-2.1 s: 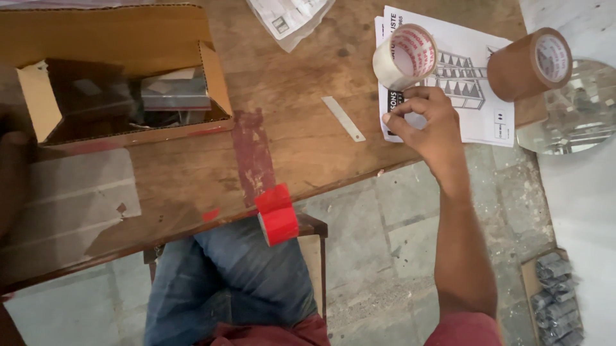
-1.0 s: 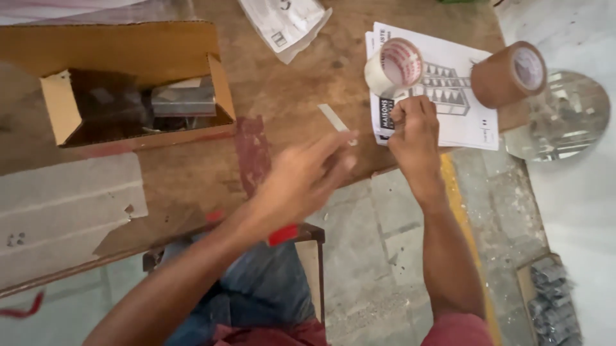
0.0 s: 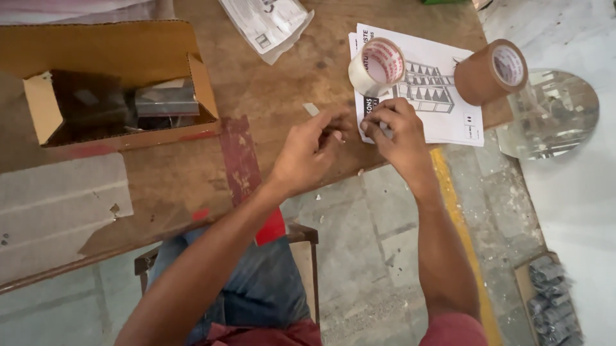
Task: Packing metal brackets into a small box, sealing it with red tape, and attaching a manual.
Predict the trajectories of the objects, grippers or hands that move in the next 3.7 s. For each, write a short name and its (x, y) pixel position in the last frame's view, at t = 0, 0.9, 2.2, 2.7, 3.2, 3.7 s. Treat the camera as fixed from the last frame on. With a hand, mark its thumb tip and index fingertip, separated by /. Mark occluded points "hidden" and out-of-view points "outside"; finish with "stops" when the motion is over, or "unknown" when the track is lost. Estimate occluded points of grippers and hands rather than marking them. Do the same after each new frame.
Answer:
white instruction manual: (422, 86) (422, 81) (359, 72) (439, 224) (197, 265) (113, 319)
brown tape roll: (491, 72) (491, 72) (464, 79) (459, 87) (450, 103) (450, 103)
left hand: (338, 134)/(347, 113) (375, 95)/(373, 122) (332, 89)/(336, 68) (406, 107)/(435, 126) (155, 308)/(136, 243) outside/(41, 320)
right hand: (367, 127)/(367, 120) (383, 97)/(406, 69) (438, 102)/(472, 80) (455, 163)/(478, 76) (262, 225)/(261, 211) (223, 251)/(224, 223)

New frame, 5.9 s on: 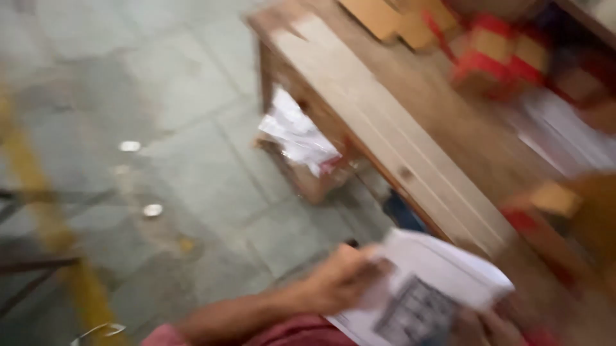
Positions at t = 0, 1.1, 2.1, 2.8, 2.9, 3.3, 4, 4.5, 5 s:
white instruction manual: (424, 293) (448, 279) outside (449, 338) (453, 340) (450, 310) (461, 315) (454, 320) (448, 326)
left hand: (387, 269)/(388, 272) (448, 260)/(459, 256) (413, 296)/(458, 304) (437, 317)/(461, 308) (416, 305)/(457, 307) (400, 270)/(430, 280) (438, 305)/(442, 297) (442, 315)/(457, 303) (419, 322)/(459, 305)
right hand: (470, 336)/(478, 333) (493, 327)/(502, 325) outside/(503, 336) (457, 342)/(462, 316) outside/(471, 320) outside/(483, 324) (455, 321)/(473, 313) (465, 315)/(477, 312) (457, 312)/(467, 298)

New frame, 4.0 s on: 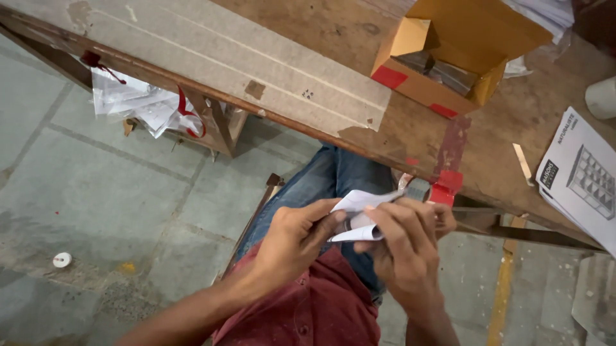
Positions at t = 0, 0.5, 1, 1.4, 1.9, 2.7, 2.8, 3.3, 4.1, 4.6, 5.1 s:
white instruction manual: (364, 216) (359, 225) (356, 233) (354, 240) (357, 236) (358, 225) (354, 227) (364, 227) (341, 228) (345, 233) (377, 226)
left hand: (343, 216)/(346, 202) (346, 227)/(358, 206) (330, 242)/(358, 209) (326, 239)/(358, 214) (333, 231)/(346, 216) (338, 214)/(335, 211) (325, 215)/(328, 208) (332, 235)/(337, 226) (299, 207)/(312, 199) (322, 232)/(330, 213) (341, 212)/(349, 214)
right hand: (358, 229)/(371, 214) (369, 212)/(377, 206) (363, 212)/(365, 197) (356, 217)/(365, 205) (354, 221)/(374, 208) (386, 204)/(388, 201) (378, 205)/(383, 201) (389, 197)/(395, 197) (378, 233)/(375, 227) (382, 242)/(375, 226) (409, 261)/(424, 221)

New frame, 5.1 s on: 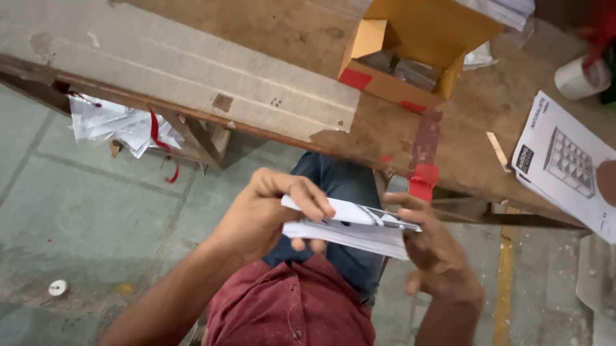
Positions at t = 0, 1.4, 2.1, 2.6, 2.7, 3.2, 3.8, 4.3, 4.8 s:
white instruction manual: (348, 227) (420, 93) (425, 94) (426, 93) (425, 96) (420, 93) hidden hidden hidden
small cardboard box: (406, 62) (436, 75) (431, 73) (433, 73) (431, 75) (425, 76) (421, 81) (428, 92) (439, 88)
left hand: (314, 215)/(318, 218) (402, 123)/(403, 96) (421, 137)/(440, 95) (423, 134)/(459, 96) (417, 133)/(456, 98) (421, 140)/(448, 102) (391, 103)/(383, 96) (402, 92)/(441, 97) (400, 103)/(431, 101)
right hand: (387, 258)/(397, 218) (435, 102)/(461, 88) (455, 109)/(464, 95) (454, 114)/(459, 103) (457, 115)/(461, 102) (470, 85)/(473, 60) (450, 118)/(440, 90) (447, 110)/(439, 94) (448, 117)/(451, 81)

